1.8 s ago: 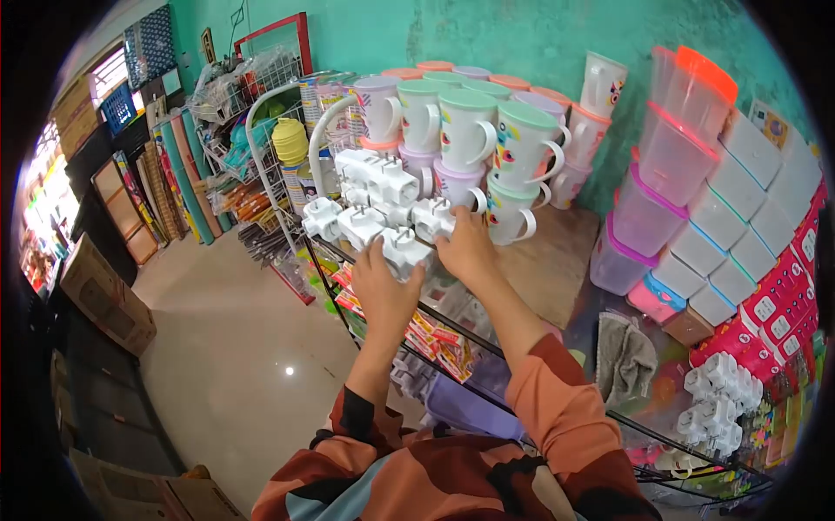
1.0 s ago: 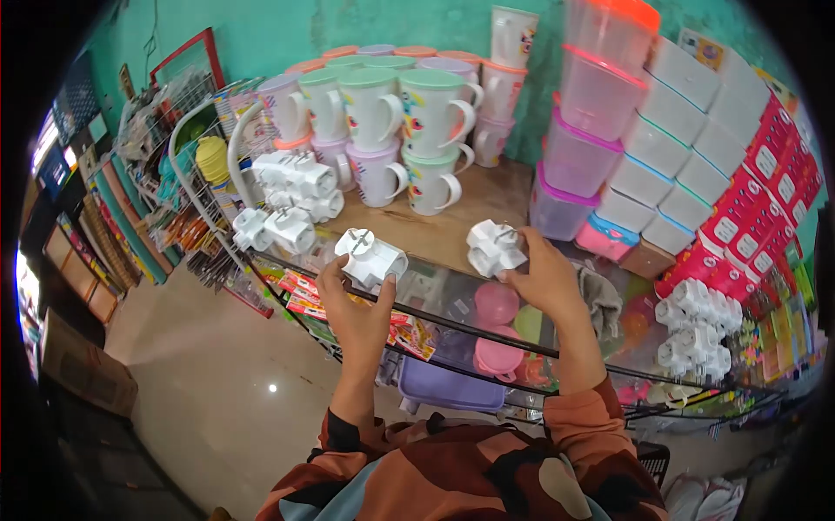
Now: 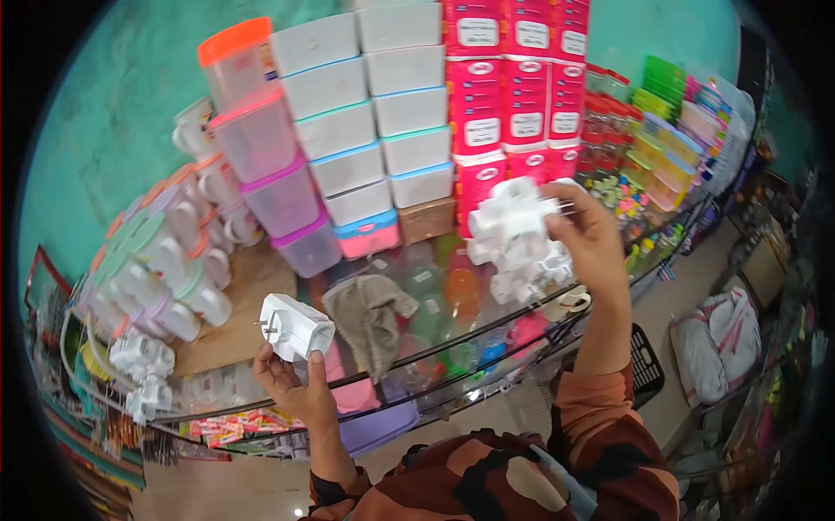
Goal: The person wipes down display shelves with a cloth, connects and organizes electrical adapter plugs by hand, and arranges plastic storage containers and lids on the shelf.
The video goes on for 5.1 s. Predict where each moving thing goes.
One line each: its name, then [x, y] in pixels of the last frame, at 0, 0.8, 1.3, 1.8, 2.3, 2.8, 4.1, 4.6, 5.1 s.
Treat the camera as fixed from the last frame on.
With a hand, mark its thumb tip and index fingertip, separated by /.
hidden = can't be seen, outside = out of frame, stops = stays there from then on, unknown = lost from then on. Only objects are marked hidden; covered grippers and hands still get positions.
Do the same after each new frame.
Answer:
white plug adapter: [515, 219] [573, 236] [563, 239] stops
white plug adapter: [295, 327] [390, 295] [448, 277] [579, 288] [623, 284] [607, 226] [594, 222] stops
left hand: [313, 354]/[267, 344] [413, 324]/[365, 312] [466, 312]/[422, 286] [571, 327]/[577, 292] [605, 316]/[603, 259] [544, 289]/[508, 249] [299, 373]/[234, 352] [155, 402]/[129, 408] [149, 390]/[137, 393]
right hand: [544, 223]/[541, 195] [584, 248]/[595, 240] [578, 256]/[591, 244] [592, 311]/[601, 264] [638, 292]/[640, 275] [614, 235]/[620, 234] [310, 343]/[299, 314] [140, 373]/[135, 343] [141, 357]/[143, 335]

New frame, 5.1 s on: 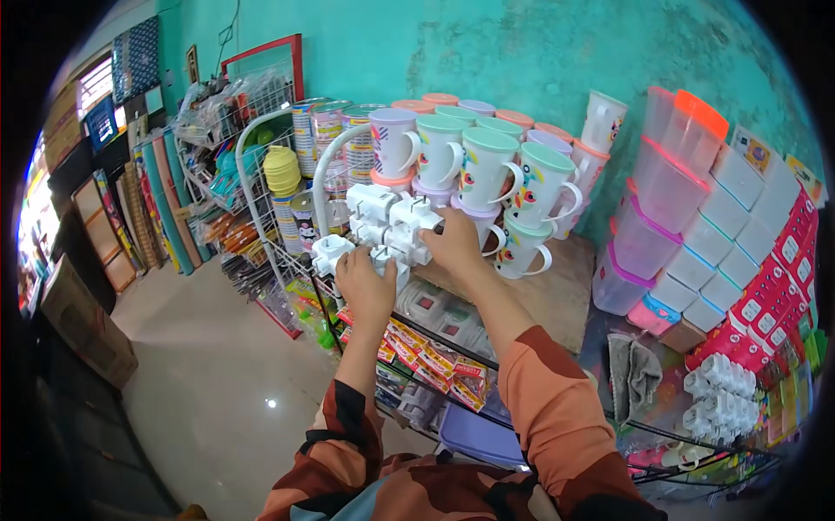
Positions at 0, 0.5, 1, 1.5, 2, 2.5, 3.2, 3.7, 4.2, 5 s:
white plug adapter: [414, 223] [599, 312] [658, 375] [682, 379] [728, 353] stops
white plug adapter: [389, 264] [454, 296] [648, 363] [666, 384] [658, 381] [702, 367] [728, 400] [719, 419] [750, 414] [754, 365]
left hand: [389, 262]/[367, 249] [434, 294]/[419, 274] [615, 363]/[616, 337] [644, 381]/[643, 359] [639, 373]/[639, 351] [685, 370]/[682, 346] [712, 398]/[713, 369] [703, 399]/[715, 416] [718, 419]/[721, 437] [695, 409]/[699, 413]
right hand: [421, 232]/[439, 216] [618, 329]/[620, 317] [676, 390]/[686, 370] [696, 382]/[706, 359] [738, 345]/[746, 343] [720, 387]/[738, 352] [718, 427]/[731, 390] [710, 452]/[741, 413] [740, 437]/[761, 411] [760, 351]/[766, 362]

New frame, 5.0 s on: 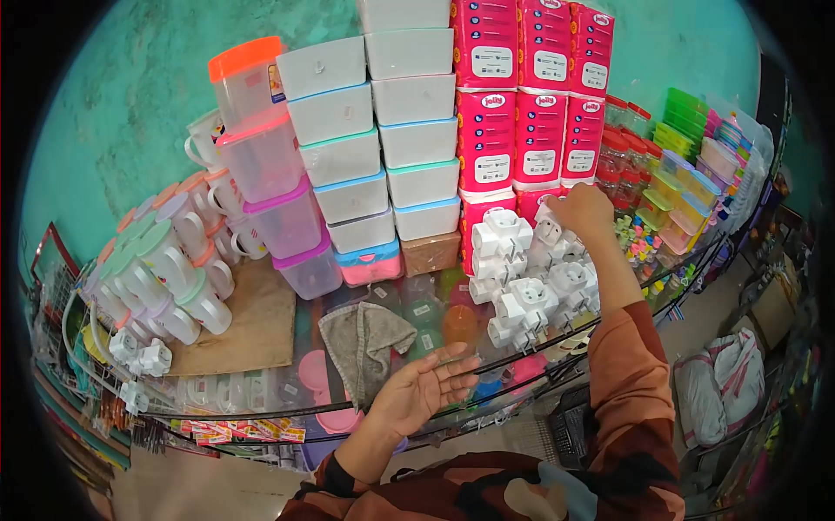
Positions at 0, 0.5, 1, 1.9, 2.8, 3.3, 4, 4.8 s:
white plug adapter: [154, 358] [154, 358] [154, 358] [154, 358] [201, 347] [366, 335] [383, 316] [448, 285]
white plug adapter: [133, 396] [133, 396] [133, 396] [120, 400] [135, 401] [221, 371] [323, 353] [305, 356]
left hand: [432, 357]/[463, 347] [423, 351]/[453, 343] [384, 354]/[415, 341] [145, 398]/[123, 398] [137, 401]/[125, 403] [222, 388]/[199, 374] [323, 369]/[299, 353] [302, 372]/[279, 358]
right hand: [547, 200]/[574, 202] [534, 203]/[565, 205] [560, 161]/[591, 182] [169, 376]/[171, 354] [210, 364]/[209, 334] [391, 359]/[380, 329] [394, 345]/[382, 326] [460, 288]/[469, 259]

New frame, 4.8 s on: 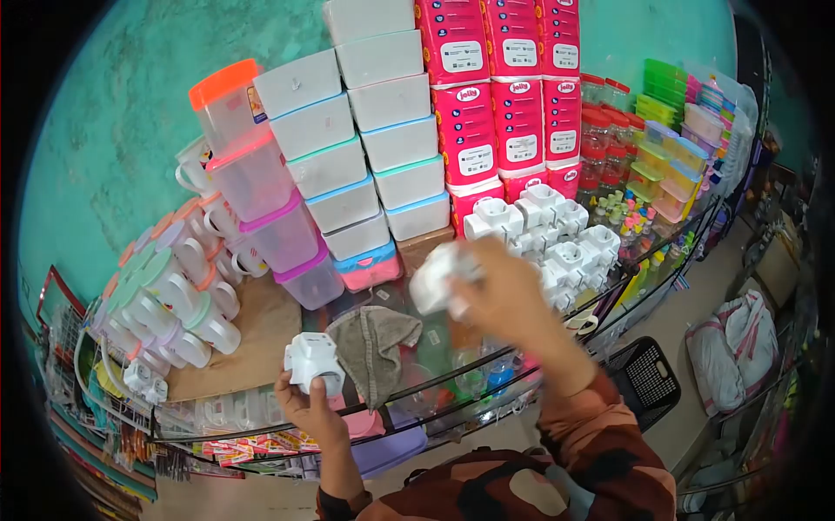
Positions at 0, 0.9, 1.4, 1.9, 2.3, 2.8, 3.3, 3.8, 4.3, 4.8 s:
white plug adapter: [444, 277] [574, 192] stops
white plug adapter: [314, 363] [345, 340] [453, 315] [438, 343] [403, 347] [532, 253] [526, 259] [534, 255] stops
left hand: [313, 378]/[290, 367] [345, 357]/[315, 343] [471, 347]/[426, 305] [429, 389]/[387, 331] [384, 363]/[388, 337] [495, 380]/[463, 317] [521, 375]/[494, 318] [466, 388]/[441, 328] [188, 399]/[161, 389] [164, 393]/[136, 392]
right hand: [455, 278]/[460, 249] [570, 186]/[573, 173] [501, 326]/[487, 264] [448, 366]/[441, 310] [429, 375]/[417, 321] [543, 272]/[530, 226] [542, 268]/[517, 234] [556, 274]/[556, 234] [295, 430]/[271, 410] [173, 439]/[159, 419]

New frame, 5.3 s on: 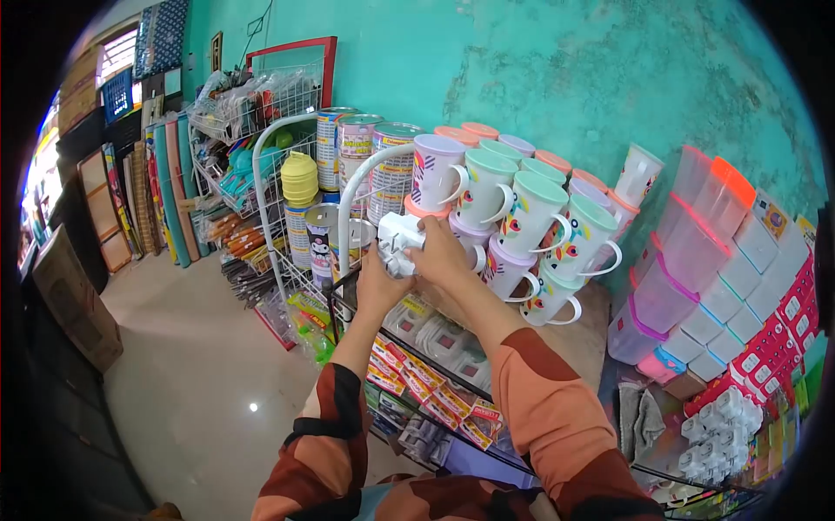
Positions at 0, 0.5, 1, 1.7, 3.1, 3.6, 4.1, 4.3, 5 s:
white plug adapter: [401, 234] [465, 298] [660, 405] [661, 417] [730, 448] [752, 447] [745, 445] stops
white plug adapter: [397, 260] [398, 259] [430, 298] [641, 417] [635, 409] [706, 440] [722, 447] stops
left hand: [412, 278]/[372, 241] [411, 280]/[376, 245] [451, 327]/[403, 280] [655, 442]/[632, 396] [642, 428]/[634, 403] [718, 459]/[701, 423] [733, 459]/[718, 430] unknown
right hand: [409, 251]/[424, 226] [481, 321]/[497, 290] [660, 426]/[677, 407] [670, 431]/[687, 405] [737, 457]/[751, 437] [758, 452]/[766, 440] [750, 448]/[757, 434] [750, 448]/[757, 433] [749, 476]/[762, 459]

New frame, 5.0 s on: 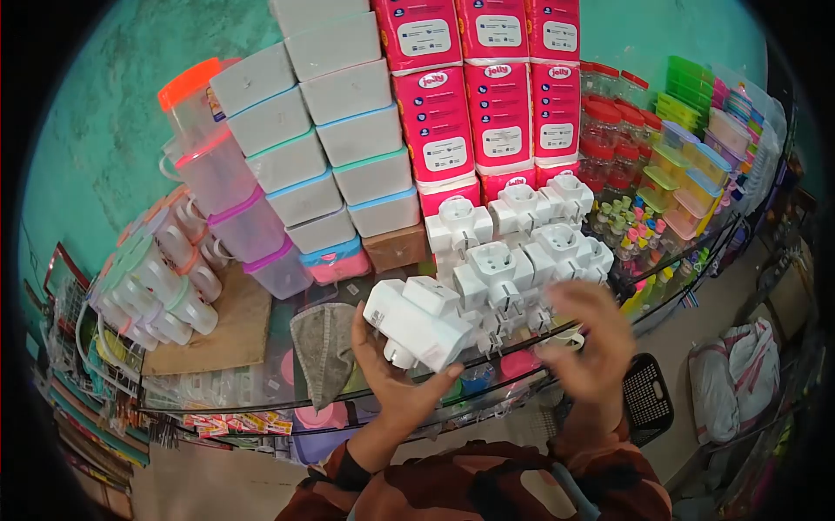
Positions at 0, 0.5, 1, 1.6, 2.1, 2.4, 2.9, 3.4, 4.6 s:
white plug adapter: [417, 323] [395, 341] [528, 371] [618, 231] [604, 231] stops
grey cleaning cloth: [325, 346] [325, 346] [325, 346] [325, 346] [325, 346] [325, 346] [346, 326] [356, 301] [346, 356]
left hand: [456, 368]/[362, 303] [329, 368]/[403, 316] [470, 418]/[511, 369] [485, 363]/[457, 297] [498, 357]/[461, 291] [496, 360]/[458, 294] [348, 367]/[331, 330] [344, 336]/[337, 310] [191, 379]/[175, 363]
right hand: [539, 347]/[553, 294] [446, 422]/[475, 353] [546, 405]/[577, 360] [630, 241]/[623, 205] [617, 243]/[601, 207] [616, 241]/[599, 199] [672, 315]/[679, 282] [634, 334]/[643, 304] [323, 358]/[351, 337]

